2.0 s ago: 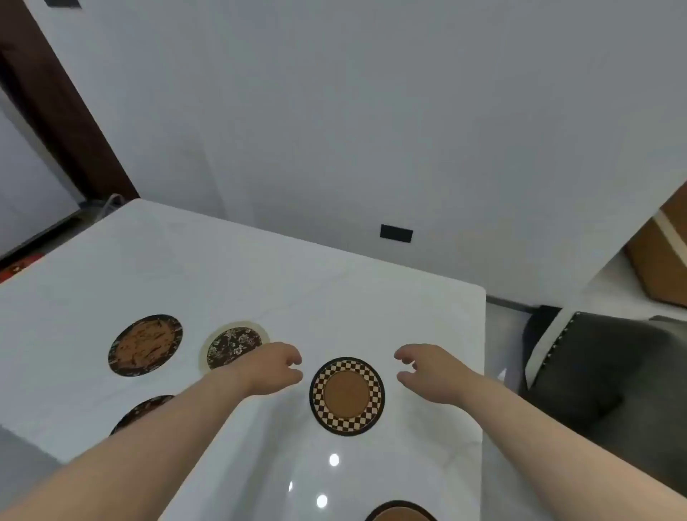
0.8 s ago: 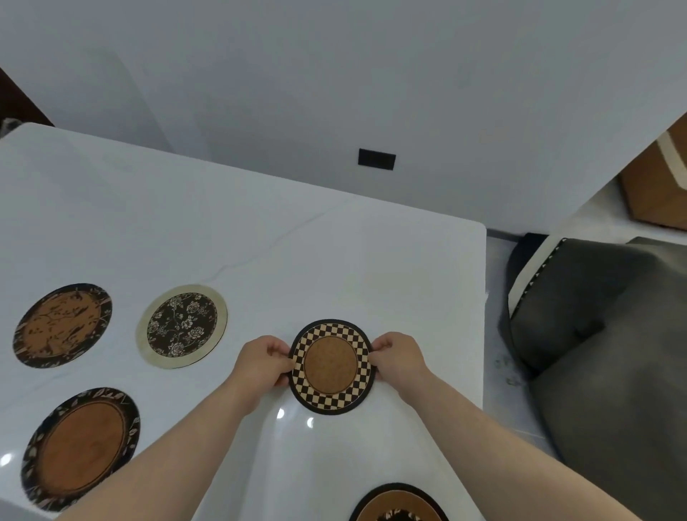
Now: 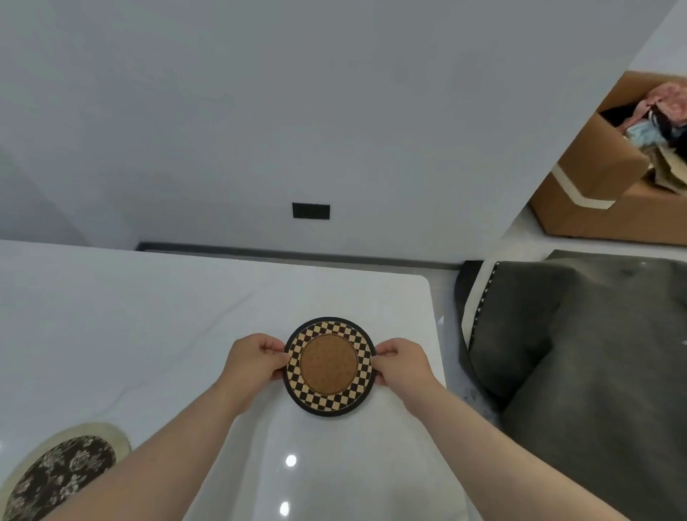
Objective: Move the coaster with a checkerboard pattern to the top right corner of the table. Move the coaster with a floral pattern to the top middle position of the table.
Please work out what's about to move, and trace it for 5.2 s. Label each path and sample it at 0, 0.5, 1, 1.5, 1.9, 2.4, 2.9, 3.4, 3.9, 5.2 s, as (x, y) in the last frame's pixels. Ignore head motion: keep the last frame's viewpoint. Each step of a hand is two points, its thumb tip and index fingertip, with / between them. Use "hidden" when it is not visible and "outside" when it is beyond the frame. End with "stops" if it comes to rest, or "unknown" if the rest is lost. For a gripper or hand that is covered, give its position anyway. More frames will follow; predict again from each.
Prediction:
checkerboard-rimmed round coaster: (330, 366) (339, 338) (338, 337) (339, 336) (341, 331) stops
left hand: (285, 359)/(283, 350) (303, 332)/(302, 325) (321, 367)/(299, 305) (322, 362)/(301, 305) (322, 354)/(304, 304) (320, 351)/(305, 305) (319, 349)/(306, 308) (319, 349)/(305, 308) (320, 351)/(306, 311) outside/(133, 509)
right hand: (376, 362)/(372, 354) (382, 330)/(372, 332) (356, 364)/(379, 315) (355, 363)/(377, 315) (357, 357)/(381, 313) (365, 353)/(383, 313) (359, 356)/(384, 311) (360, 356)/(382, 312) (362, 357)/(381, 315) (325, 477)/(318, 435)

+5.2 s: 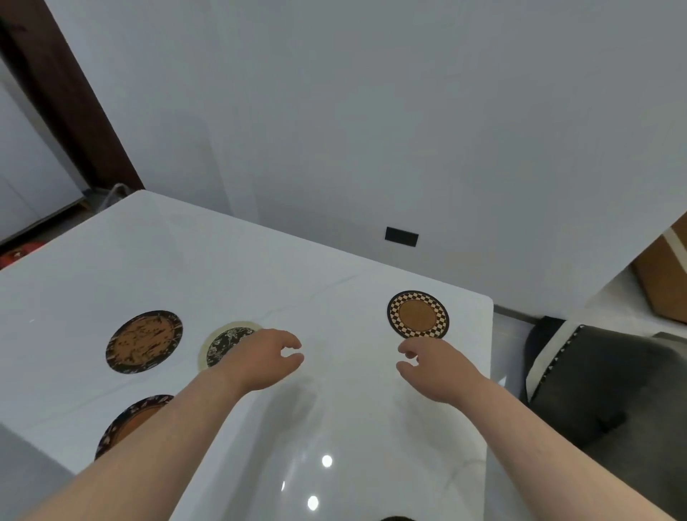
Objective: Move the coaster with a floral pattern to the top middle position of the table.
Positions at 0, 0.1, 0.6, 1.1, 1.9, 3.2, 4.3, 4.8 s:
cream-rimmed floral coaster: (229, 345) (229, 345) (229, 345) (229, 345) (229, 345) (246, 340) (288, 281) (286, 280)
left hand: (302, 352)/(301, 342) (282, 358)/(281, 350) (146, 412)/(169, 378) (34, 443)/(73, 404) (160, 352)/(172, 337) (217, 326)/(221, 317) (267, 267)/(268, 261) (263, 292)/(266, 265)
right hand: (400, 358)/(398, 343) (395, 364)/(393, 348) (308, 419)/(317, 389) (225, 451)/(243, 408) (258, 366)/(269, 353) (273, 342)/(271, 338) (307, 280)/(312, 279) (288, 293)/(314, 273)

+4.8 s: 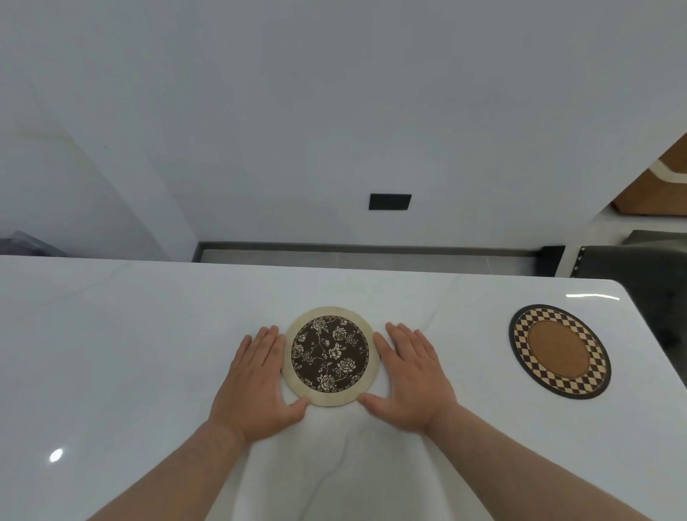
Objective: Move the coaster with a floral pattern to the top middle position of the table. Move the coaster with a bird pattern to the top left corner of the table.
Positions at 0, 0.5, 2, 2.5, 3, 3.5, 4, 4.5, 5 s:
left hand: (306, 401)/(281, 340) (287, 386)/(271, 344) (302, 373)/(281, 328) (266, 431)/(258, 402) outside/(160, 455) outside unknown
right hand: (359, 392)/(375, 330) (357, 381)/(376, 327) (364, 365)/(372, 330) (394, 394)/(382, 366) (385, 485)/(364, 411) outside unknown

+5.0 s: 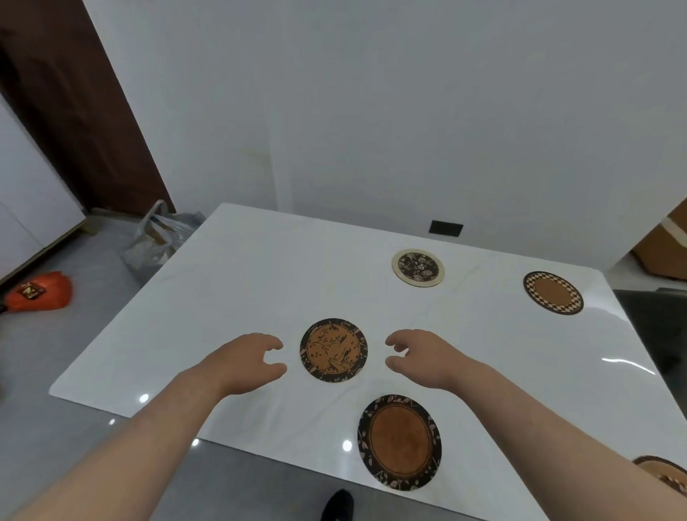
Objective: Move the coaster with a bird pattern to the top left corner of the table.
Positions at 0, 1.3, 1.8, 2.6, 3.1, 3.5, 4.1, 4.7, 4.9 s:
brown bird-pattern coaster: (333, 350) (333, 350) (335, 357) (323, 317) (300, 285) (283, 273) (278, 257) (278, 250) (276, 252)
left hand: (284, 363)/(281, 339) (301, 340)/(294, 344) (304, 338)/(305, 338) (290, 301)/(293, 295) (266, 264)/(267, 261) (253, 249)/(253, 248) (251, 236)/(250, 235) stops
right hand: (387, 357)/(386, 338) (364, 337)/(365, 334) (363, 343)/(371, 344) (355, 306)/(353, 304) (326, 273)/(326, 273) (307, 264)/(306, 261) (296, 247)/(296, 247) (295, 238)/(293, 237) (293, 240)/(293, 240)

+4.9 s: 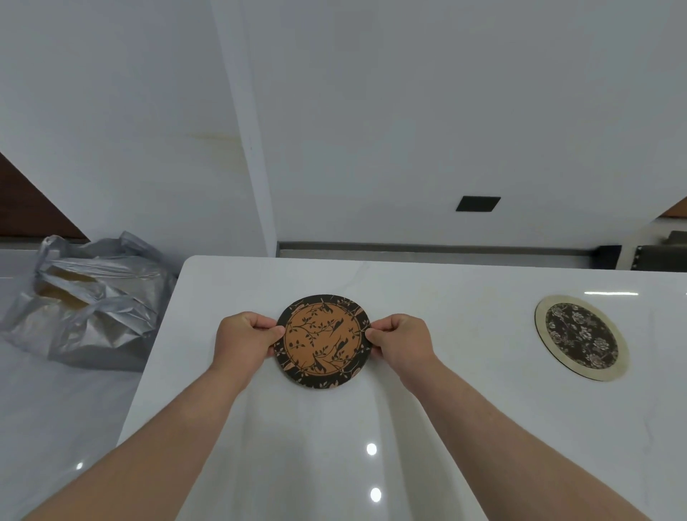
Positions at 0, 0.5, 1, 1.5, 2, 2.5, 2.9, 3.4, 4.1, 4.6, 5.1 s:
left hand: (282, 330)/(279, 328) (283, 326)/(274, 322) (301, 373)/(272, 308) (299, 362)/(275, 309) (299, 366)/(275, 314) (301, 368)/(273, 307) (301, 373)/(278, 317) (303, 371)/(278, 311) (304, 370)/(278, 312) (308, 373)/(303, 348) outside
right hand: (369, 332)/(369, 333) (368, 326)/(369, 327) (348, 367)/(369, 308) (348, 358)/(369, 308) (351, 357)/(367, 310) (351, 360)/(369, 314) (349, 365)/(368, 313) (349, 365)/(369, 308) (356, 363)/(370, 312) (456, 381)/(453, 346) outside

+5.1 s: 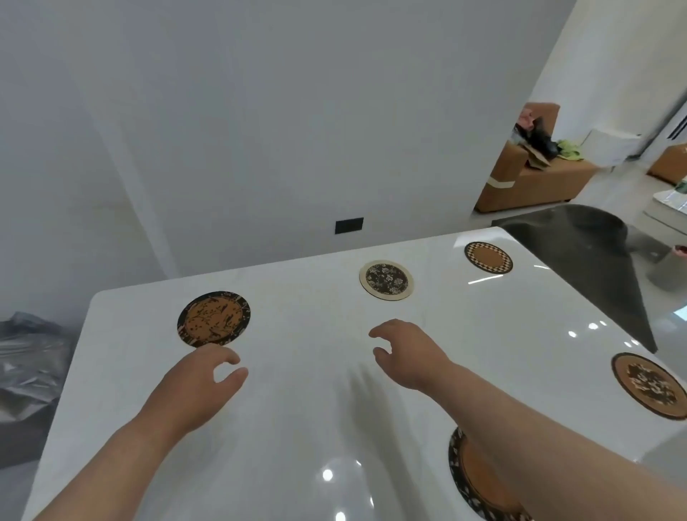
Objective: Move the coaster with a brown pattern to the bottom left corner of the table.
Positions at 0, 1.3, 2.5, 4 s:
plain brown coaster with dark leafy rim: (485, 475) (485, 475) (485, 475) (448, 482)
left hand: (245, 365)/(242, 356) outside (482, 486)/(469, 497) (423, 517)/(425, 500)
right hand: (378, 347)/(370, 332) outside (558, 461)/(547, 453) (503, 459)/(516, 465)

